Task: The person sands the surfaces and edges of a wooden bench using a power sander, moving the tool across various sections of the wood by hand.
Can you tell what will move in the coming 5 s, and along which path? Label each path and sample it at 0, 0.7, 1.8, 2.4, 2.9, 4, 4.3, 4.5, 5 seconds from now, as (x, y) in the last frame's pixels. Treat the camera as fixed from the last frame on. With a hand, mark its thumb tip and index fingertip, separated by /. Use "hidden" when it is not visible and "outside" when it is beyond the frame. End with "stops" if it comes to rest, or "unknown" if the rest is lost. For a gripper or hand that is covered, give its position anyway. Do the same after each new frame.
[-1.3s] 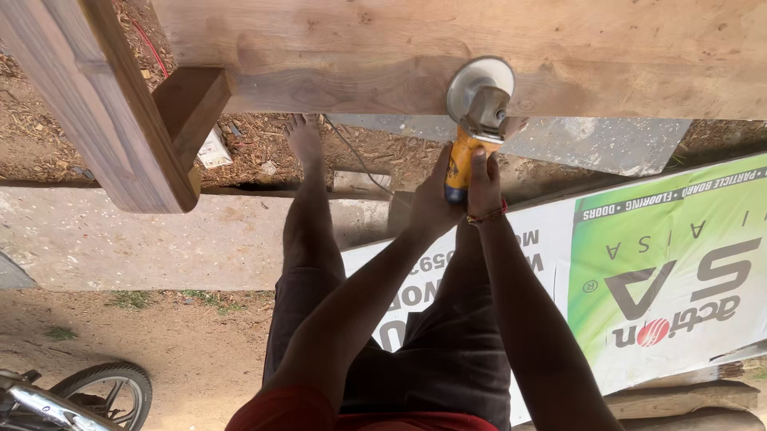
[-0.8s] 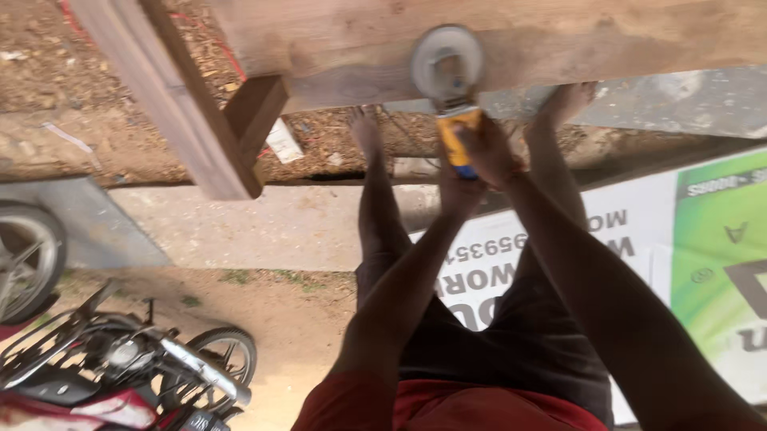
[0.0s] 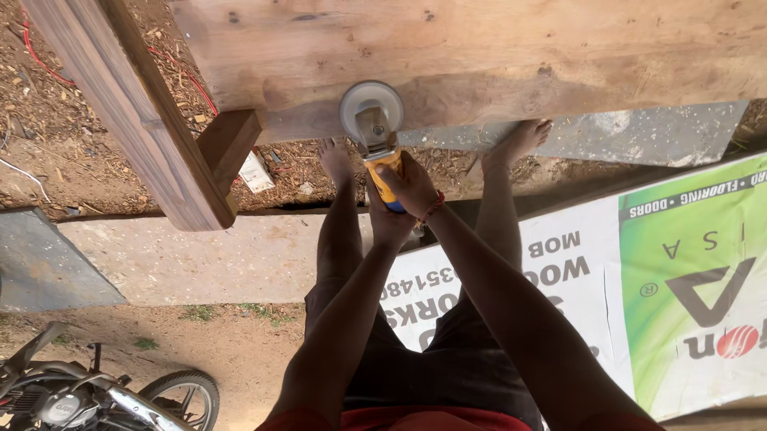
yellow angle grinder sander: (379, 146) (553, 132) (665, 153) (390, 120) (560, 66) (401, 87) (458, 56) (562, 64) (695, 42)
left hand: (423, 198)/(380, 164) (557, 199)/(534, 140) (643, 221)/(625, 156) (458, 160)/(403, 141) (588, 133)/(537, 86) (461, 134)/(402, 109) (507, 116)/(446, 82) (597, 134)/(536, 87) (671, 138)/(646, 62)
right hand: (380, 168)/(383, 156) (561, 150)/(533, 148) (686, 173)/(632, 157) (391, 140)/(403, 138) (566, 81)/(539, 83) (401, 102)/(405, 109) (458, 64)/(454, 72) (568, 73)/(547, 80) (728, 57)/(659, 59)

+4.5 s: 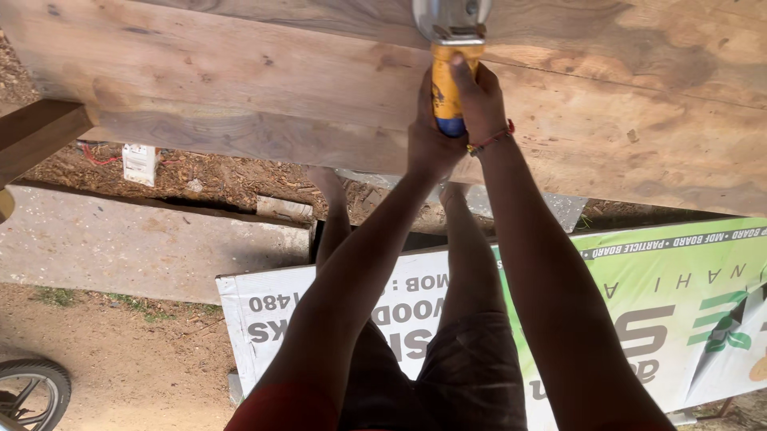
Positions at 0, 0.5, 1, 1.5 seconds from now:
yellow angle grinder sander: (455, 49) (566, 53) (274, 24) (448, 18)
left hand: (480, 124)/(430, 67) (540, 138)/(526, 63) (350, 80)/(283, 44) (481, 82)/(430, 16)
right hand: (458, 58)/(446, 65) (588, 72)/(543, 66) (261, 24)/(276, 16) outside/(445, 15)

